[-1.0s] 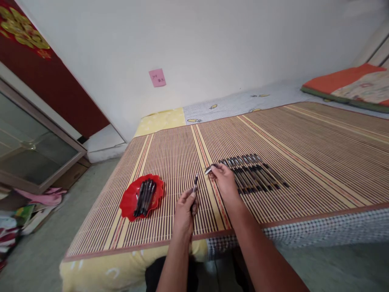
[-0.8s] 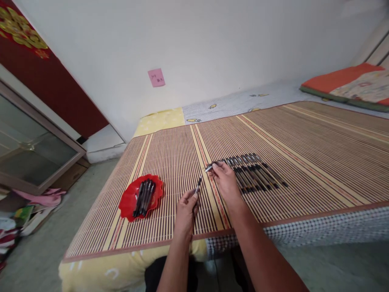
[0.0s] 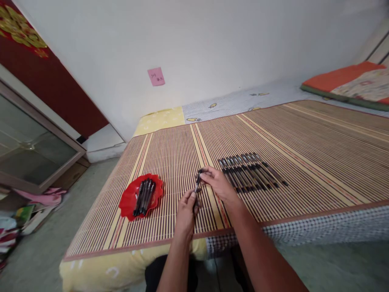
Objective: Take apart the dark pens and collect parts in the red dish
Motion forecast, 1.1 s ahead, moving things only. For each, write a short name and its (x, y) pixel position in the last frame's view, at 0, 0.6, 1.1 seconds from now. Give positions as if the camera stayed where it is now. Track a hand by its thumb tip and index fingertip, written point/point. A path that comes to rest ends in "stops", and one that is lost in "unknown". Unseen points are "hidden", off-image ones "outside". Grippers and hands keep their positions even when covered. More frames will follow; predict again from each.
dark pen: (196, 191) (193, 192) (159, 184)
clear and black pen cap: (199, 177) (194, 180) (160, 175)
left hand: (197, 191)/(198, 191) (195, 193)/(195, 193) (160, 192)/(160, 193)
right hand: (200, 174)/(200, 172) (193, 178)/(194, 178) (193, 179)/(195, 182)

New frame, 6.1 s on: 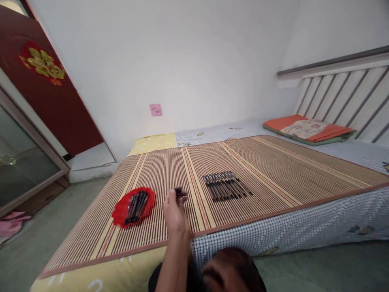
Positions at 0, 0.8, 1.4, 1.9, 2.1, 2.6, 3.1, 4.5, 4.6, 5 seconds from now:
dark pen: (179, 195) (169, 199) (173, 200) (173, 200) (172, 200) (175, 200) (179, 200) (179, 195) stops
thin pen refill: hidden hidden (196, 192) (196, 192) (196, 192) (196, 191) (191, 191) (181, 185) stops
left hand: (175, 189)/(178, 191) (166, 194)/(167, 195) (170, 194)/(172, 196) (170, 194)/(171, 196) (170, 194)/(171, 196) (173, 193)/(174, 197) (178, 192)/(180, 197) (187, 194)/(187, 194) stops
right hand: (206, 258)/(205, 260) (213, 196)/(215, 196) (214, 196)/(214, 196) (211, 196)/(211, 196) (210, 196)/(210, 195) (202, 199)/(203, 199) (198, 200)/(199, 202) (189, 196)/(190, 199) (187, 197)/(187, 200) (194, 188)/(193, 189)

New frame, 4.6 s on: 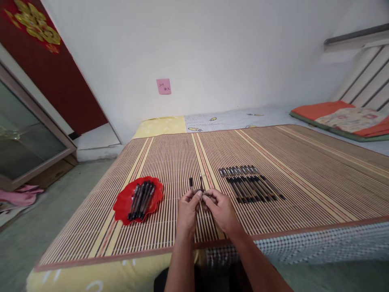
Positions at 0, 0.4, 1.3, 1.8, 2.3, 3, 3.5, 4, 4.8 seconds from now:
dark pen: (192, 191) (194, 191) (203, 195) (204, 195) stops
thin pen refill: (202, 188) (205, 188) (237, 132) (247, 132) (249, 134) (234, 151) hidden hidden hidden
left hand: (203, 192)/(201, 191) (205, 194)/(203, 193) (204, 192)/(209, 190) (206, 195)/(209, 191) (207, 196)/(210, 193) (208, 193)/(210, 190) (207, 192)/(206, 190) stops
right hand: (203, 196)/(202, 199) (213, 186)/(209, 186) (230, 150)/(226, 151) (227, 160)/(223, 161) (227, 161)/(221, 162) (219, 164)/(214, 167) (218, 165)/(212, 168) (217, 169)/(208, 168) (214, 171)/(206, 172)

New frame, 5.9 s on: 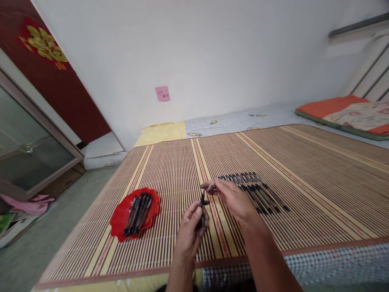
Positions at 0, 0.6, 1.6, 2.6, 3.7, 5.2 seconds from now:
dark pen: (202, 213) (203, 213) (203, 212) (191, 207) (191, 208) (201, 207)
clear and black pen cap: hidden hidden hidden (221, 181) (216, 182) (210, 180)
left hand: (202, 208)/(204, 204) (202, 208)/(203, 204) (203, 208)/(204, 203) (191, 202)/(189, 199) (193, 202)/(191, 199) (205, 206)/(203, 202)
right hand: (214, 178)/(205, 188) (205, 187)/(203, 189) (207, 188)/(200, 186) (201, 189)/(198, 188) (215, 188)/(213, 183) (208, 182)/(207, 180)

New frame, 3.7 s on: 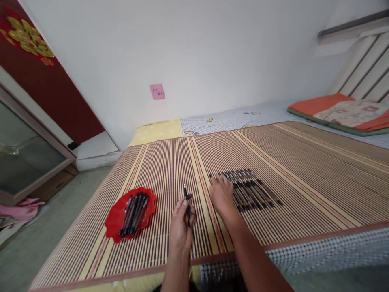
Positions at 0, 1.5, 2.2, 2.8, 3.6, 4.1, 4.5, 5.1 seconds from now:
dark pen: (187, 206) (197, 205) (196, 206) (193, 205) (126, 208) (126, 215) hidden hidden
clear and black pen cap: (211, 179) (206, 178) (198, 189) (195, 189) (130, 195) hidden hidden hidden
left hand: (189, 200)/(188, 197) (201, 203)/(199, 199) (198, 203)/(195, 202) (195, 202)/(192, 203) (125, 205)/(126, 209) (110, 202)/(113, 205) (143, 191)/(136, 204) (170, 194)/(165, 207)
right hand: (211, 186)/(209, 181) (203, 180)/(203, 178) (195, 193)/(197, 194) (190, 192)/(195, 196) (191, 191)/(194, 198) (194, 191)/(193, 196) (187, 197)/(187, 199) (225, 187)/(217, 187)

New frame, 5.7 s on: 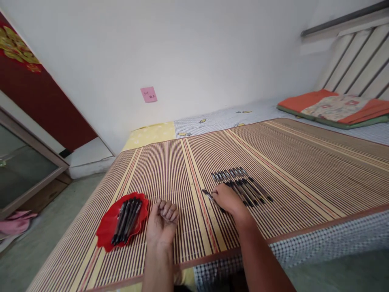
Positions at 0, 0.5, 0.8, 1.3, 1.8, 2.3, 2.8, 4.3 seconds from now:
dark pen: (212, 197) (199, 215) (197, 216) (191, 208) (186, 206) (180, 202) (185, 203) (195, 204)
thin pen refill: hidden (207, 199) (207, 199) (202, 196) (193, 187) (195, 189) (199, 190) (212, 176)
left hand: (162, 199)/(158, 212) (185, 201)/(180, 213) (198, 210)/(192, 213) (190, 209)/(189, 212) unknown
right hand: (217, 193)/(216, 199) (211, 202)/(211, 202) (213, 204)/(210, 201) (206, 200)/(205, 201) (193, 190)/(194, 190) (195, 181)/(195, 184) (199, 179)/(198, 179) (221, 165)/(221, 165)

